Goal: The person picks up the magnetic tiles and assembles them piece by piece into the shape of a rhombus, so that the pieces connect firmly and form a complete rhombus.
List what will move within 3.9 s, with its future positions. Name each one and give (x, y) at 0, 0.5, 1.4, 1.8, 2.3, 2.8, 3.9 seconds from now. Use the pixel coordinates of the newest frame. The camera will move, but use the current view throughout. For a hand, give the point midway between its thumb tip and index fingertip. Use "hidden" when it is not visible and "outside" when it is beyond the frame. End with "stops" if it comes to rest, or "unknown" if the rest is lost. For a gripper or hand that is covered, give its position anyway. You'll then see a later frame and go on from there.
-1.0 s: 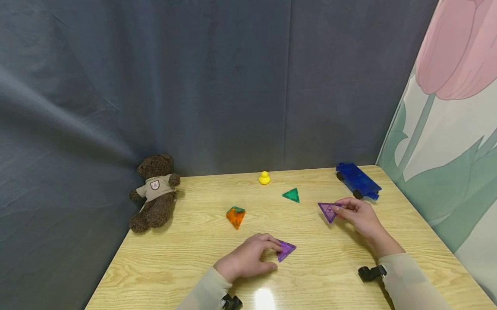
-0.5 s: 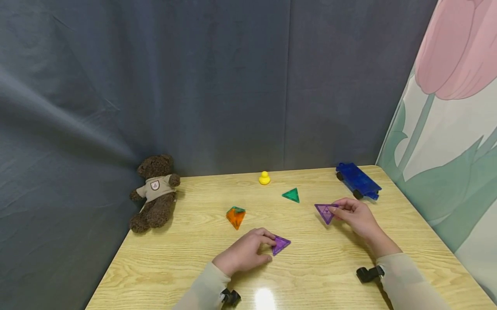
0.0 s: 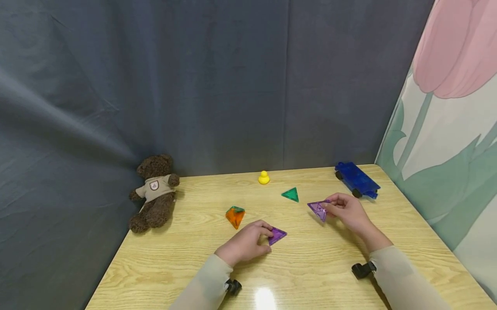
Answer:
purple triangular magnetic tile: (320, 208) (307, 203) (291, 209) (288, 211) (284, 215) (281, 218) (280, 220)
right hand: (330, 205) (318, 201) (299, 205) (295, 207) (291, 211) (288, 215) (287, 218)

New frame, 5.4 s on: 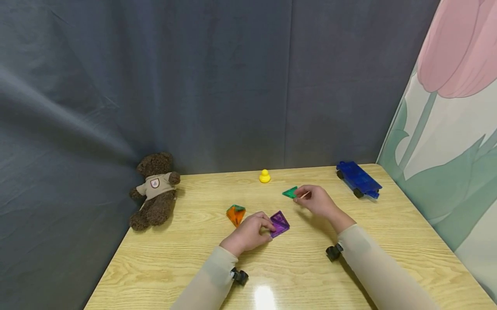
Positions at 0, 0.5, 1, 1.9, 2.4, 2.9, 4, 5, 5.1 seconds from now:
green triangular magnetic tile: (290, 193) (290, 193) (292, 193) (292, 193) (292, 192) (293, 193) (302, 193) stops
right hand: (300, 197) (305, 191) (303, 189) (300, 190) (300, 191) (300, 192) (310, 192) (314, 195) (314, 195)

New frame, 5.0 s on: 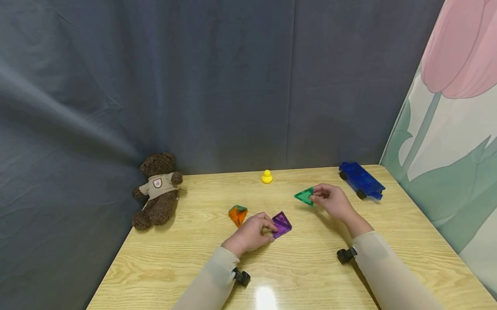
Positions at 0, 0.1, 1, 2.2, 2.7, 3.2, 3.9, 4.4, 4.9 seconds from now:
green triangular magnetic tile: (305, 196) (304, 196) (299, 205) (287, 226) (285, 227) (283, 229) stops
right hand: (316, 195) (316, 196) (309, 203) (296, 221) (294, 223) (293, 225) stops

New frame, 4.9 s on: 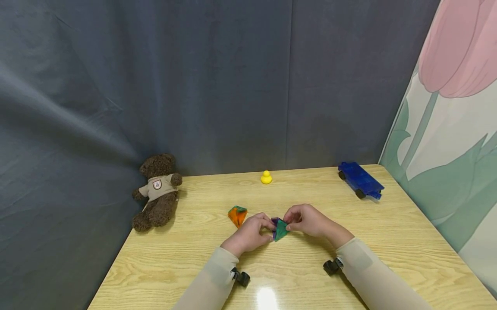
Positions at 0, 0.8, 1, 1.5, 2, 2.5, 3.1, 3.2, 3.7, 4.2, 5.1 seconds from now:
orange and green magnetic tile pyramid: (238, 215) (238, 215) (238, 215) (238, 215) (238, 215) (238, 215) (239, 216) (239, 216) (240, 218) (248, 222) (261, 226)
left hand: (281, 235) (282, 235) (282, 235) (281, 233) (269, 213) (246, 203) (242, 211) (242, 212) (246, 217) (255, 221) (267, 225)

